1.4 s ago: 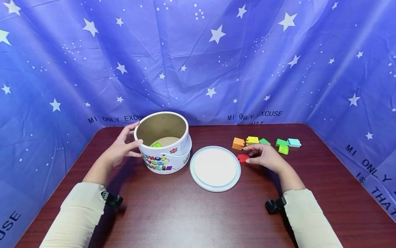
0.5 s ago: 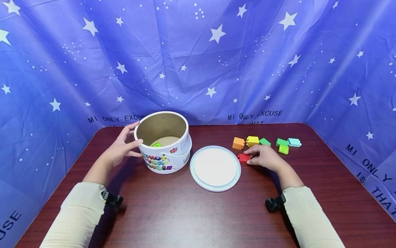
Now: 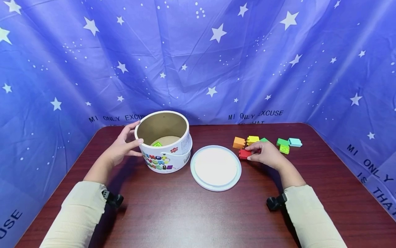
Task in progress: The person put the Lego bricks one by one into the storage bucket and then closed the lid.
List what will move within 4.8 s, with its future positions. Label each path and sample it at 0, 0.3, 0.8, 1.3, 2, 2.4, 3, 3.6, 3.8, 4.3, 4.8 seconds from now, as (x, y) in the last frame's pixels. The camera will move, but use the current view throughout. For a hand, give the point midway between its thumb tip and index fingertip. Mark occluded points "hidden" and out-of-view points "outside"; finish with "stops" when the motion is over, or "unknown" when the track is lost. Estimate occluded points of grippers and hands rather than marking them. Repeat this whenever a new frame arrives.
red Lego brick: (245, 154) (242, 148) (231, 140) (219, 130) (201, 121) (191, 120) (175, 124) (166, 143) stops
right hand: (250, 155) (248, 149) (237, 141) (224, 131) (205, 121) (194, 119) (181, 122) (185, 123) (189, 124) (199, 130) (213, 137)

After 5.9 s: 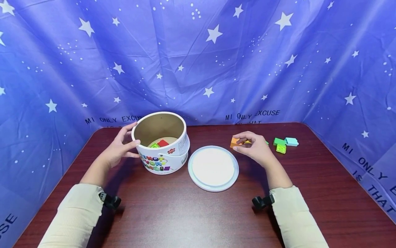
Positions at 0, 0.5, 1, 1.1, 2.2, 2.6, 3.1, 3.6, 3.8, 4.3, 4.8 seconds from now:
red Lego brick: (253, 149) (253, 149) (253, 149) (253, 149) (252, 149) (250, 144) (240, 139) (222, 136) (213, 135) (198, 127) (186, 121)
right hand: (237, 143) (251, 143) (261, 147) (261, 148) (257, 149) (256, 145) (247, 140) (228, 137) (219, 136) (204, 128) (192, 122)

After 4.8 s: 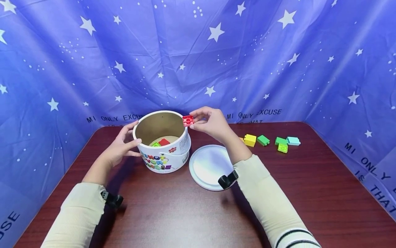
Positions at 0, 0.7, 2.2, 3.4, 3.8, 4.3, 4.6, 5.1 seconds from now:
red Lego brick: (188, 121) (174, 119) hidden hidden hidden hidden hidden hidden
right hand: (193, 121) (179, 119) (186, 122) (213, 131) (223, 132) (240, 133) (245, 135) (246, 140)

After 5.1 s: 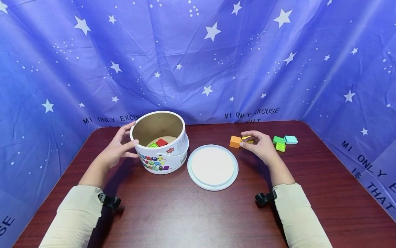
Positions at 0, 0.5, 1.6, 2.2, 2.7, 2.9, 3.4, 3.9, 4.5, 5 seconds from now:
orange Lego brick: (235, 142) (235, 142) (233, 142) (231, 137) (224, 128) (220, 125) (207, 118) (195, 115) (181, 115) (170, 120)
right hand: (244, 139) (244, 142) (239, 142) (237, 136) (229, 129) (225, 125) (213, 118) (201, 114) (187, 115) (176, 118)

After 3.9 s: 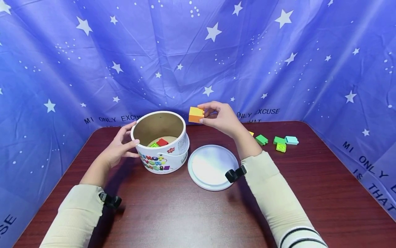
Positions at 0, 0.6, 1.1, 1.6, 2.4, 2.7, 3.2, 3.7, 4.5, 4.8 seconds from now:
orange Lego brick: (196, 115) (182, 115) (171, 120) hidden hidden hidden hidden hidden hidden hidden
right hand: (201, 114) (187, 115) (176, 118) (172, 120) (186, 119) (195, 124) (209, 128) (223, 129) (247, 133) (253, 133)

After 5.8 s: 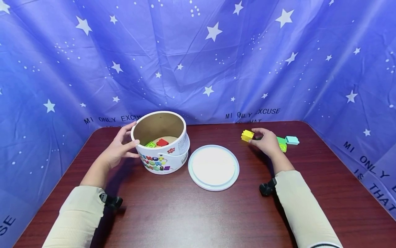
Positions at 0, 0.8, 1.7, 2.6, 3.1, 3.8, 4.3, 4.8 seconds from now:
yellow Lego brick: (247, 136) (246, 136) (235, 131) (220, 125) (208, 123) (184, 121) (172, 121) hidden
right hand: (255, 136) (253, 136) (242, 133) (227, 126) (216, 123) (190, 121) (177, 119) (172, 120)

